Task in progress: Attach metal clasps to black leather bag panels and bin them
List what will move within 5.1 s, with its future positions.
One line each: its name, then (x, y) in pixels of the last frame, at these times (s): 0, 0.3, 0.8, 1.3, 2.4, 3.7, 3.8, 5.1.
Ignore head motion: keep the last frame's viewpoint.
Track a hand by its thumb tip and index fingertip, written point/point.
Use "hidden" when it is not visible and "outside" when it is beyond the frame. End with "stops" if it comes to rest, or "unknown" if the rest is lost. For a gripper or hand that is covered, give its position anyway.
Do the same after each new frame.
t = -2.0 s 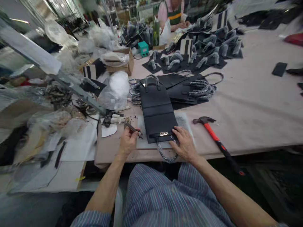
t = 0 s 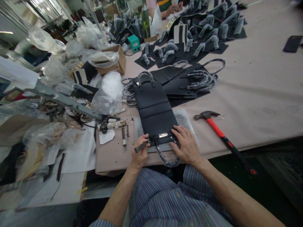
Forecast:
red and black claw hammer: (221, 135) (221, 135) (221, 135) (221, 135) (219, 146) (193, 130) (209, 126) (222, 136)
two-pronged metal punch: (142, 146) (140, 146) (142, 141) (145, 138) (148, 133) stops
left hand: (148, 143)/(148, 142) (147, 143)/(147, 141) (149, 140)/(149, 138) (150, 139)/(150, 138) (150, 139)/(152, 137) (150, 139)/(152, 137) (150, 138)/(152, 137) (150, 138)/(151, 135)
right hand: (172, 142)/(171, 131) (171, 142)/(171, 130) (172, 142)/(171, 130) (172, 142)/(171, 130) (208, 137)/(211, 139) (187, 134)/(194, 140) (202, 126)/(206, 134) (178, 138)/(169, 129)

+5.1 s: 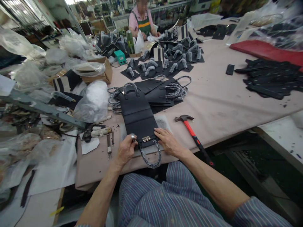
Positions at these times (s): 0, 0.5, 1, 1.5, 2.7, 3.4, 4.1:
red and black claw hammer: (194, 137) (194, 137) (194, 137) (194, 137) (194, 137) (194, 137) (195, 131)
two-pronged metal punch: (134, 139) (130, 133) (145, 135) (148, 136) (148, 138) (152, 135) (154, 134)
left hand: (134, 142)/(136, 140) (139, 136)/(140, 134) (152, 137)/(152, 135) (153, 137)/(154, 135) (153, 138)/(155, 137) (154, 137)/(156, 135) (154, 138)/(156, 137)
right hand: (160, 141)/(152, 134) (158, 142)/(156, 132) (161, 141)/(157, 133) (161, 141)/(157, 133) (162, 141)/(157, 133) (166, 138)/(164, 130) (191, 129)/(191, 135)

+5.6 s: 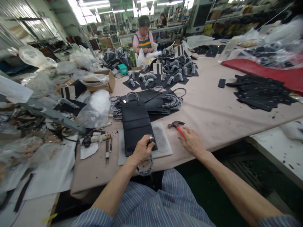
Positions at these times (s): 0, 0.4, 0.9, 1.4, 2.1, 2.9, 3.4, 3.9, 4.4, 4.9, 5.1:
two-pronged metal punch: (151, 141) (151, 139) (120, 133) (94, 154) (108, 149) (95, 160) stops
left hand: (152, 144)/(154, 141) (151, 143)/(153, 141) (127, 133)/(128, 134) (96, 161)/(94, 165) (107, 156)/(104, 157) (132, 151)/(135, 152) (128, 154)/(132, 155) (130, 156)/(135, 154) (128, 161)/(134, 154) (111, 159)/(115, 149) (111, 160)/(115, 152)
right hand: (179, 137)/(178, 131) (157, 149)/(151, 140) (157, 149)/(152, 141) (156, 149)/(152, 142) (157, 149)/(152, 141) (150, 146)/(149, 147) (152, 147)/(150, 149) (157, 149)/(149, 147) stops

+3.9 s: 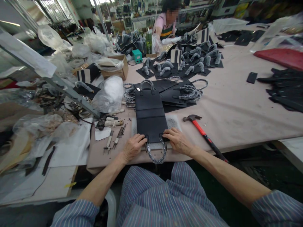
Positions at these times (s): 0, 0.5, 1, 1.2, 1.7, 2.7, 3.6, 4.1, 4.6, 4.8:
flat metal punch: (118, 137) (118, 137) (118, 137) (118, 137) (118, 137) (118, 137) (116, 128) (142, 131) stops
left hand: (143, 142)/(147, 141) (140, 147)/(148, 141) (124, 142)/(129, 134) (124, 144)/(129, 136) (110, 134)/(120, 145) (105, 138)/(104, 142) (124, 134)/(120, 134) (149, 133)/(149, 131) (151, 135)/(151, 133) (151, 134)/(151, 133)

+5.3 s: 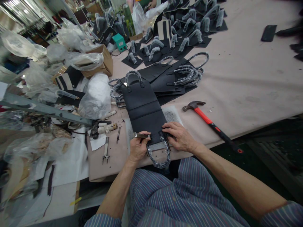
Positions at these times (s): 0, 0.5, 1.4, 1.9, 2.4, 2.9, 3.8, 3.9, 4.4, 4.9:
red and black claw hammer: (210, 122) (210, 122) (207, 120) (192, 139) (198, 133) (206, 127) stops
flat metal punch: (142, 136) (145, 137) (134, 142) (137, 143) (138, 142) (141, 139) (142, 134) (139, 132) (138, 130) (145, 131)
right hand: (169, 137)/(161, 132) (170, 137)/(162, 132) (195, 121)/(198, 128) (178, 142)/(192, 146) (184, 137)/(196, 143) (185, 130)/(181, 122) (170, 138)/(162, 129) stops

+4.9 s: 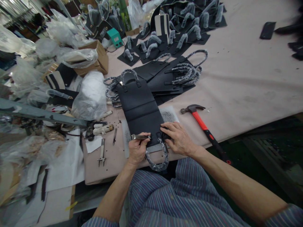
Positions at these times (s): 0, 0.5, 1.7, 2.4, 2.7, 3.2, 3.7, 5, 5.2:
red and black claw hammer: (205, 129) (205, 129) (189, 144) (194, 147) (207, 124) (207, 129) stops
flat metal punch: (140, 137) (144, 133) (151, 135) (151, 135) (150, 134) (149, 134) (123, 128) (119, 139) hidden
left hand: (147, 138)/(148, 135) (149, 136)/(151, 135) (150, 139)/(152, 137) (151, 138)/(153, 138) (151, 138)/(152, 137) (151, 138)/(152, 136) (130, 130)/(130, 129) (114, 137)/(112, 140) (122, 133)/(121, 133)
right hand: (168, 140)/(160, 130) (167, 140)/(160, 130) (179, 144)/(193, 150) (183, 147)/(197, 152) (204, 123)/(206, 132) (160, 141)/(154, 134) stops

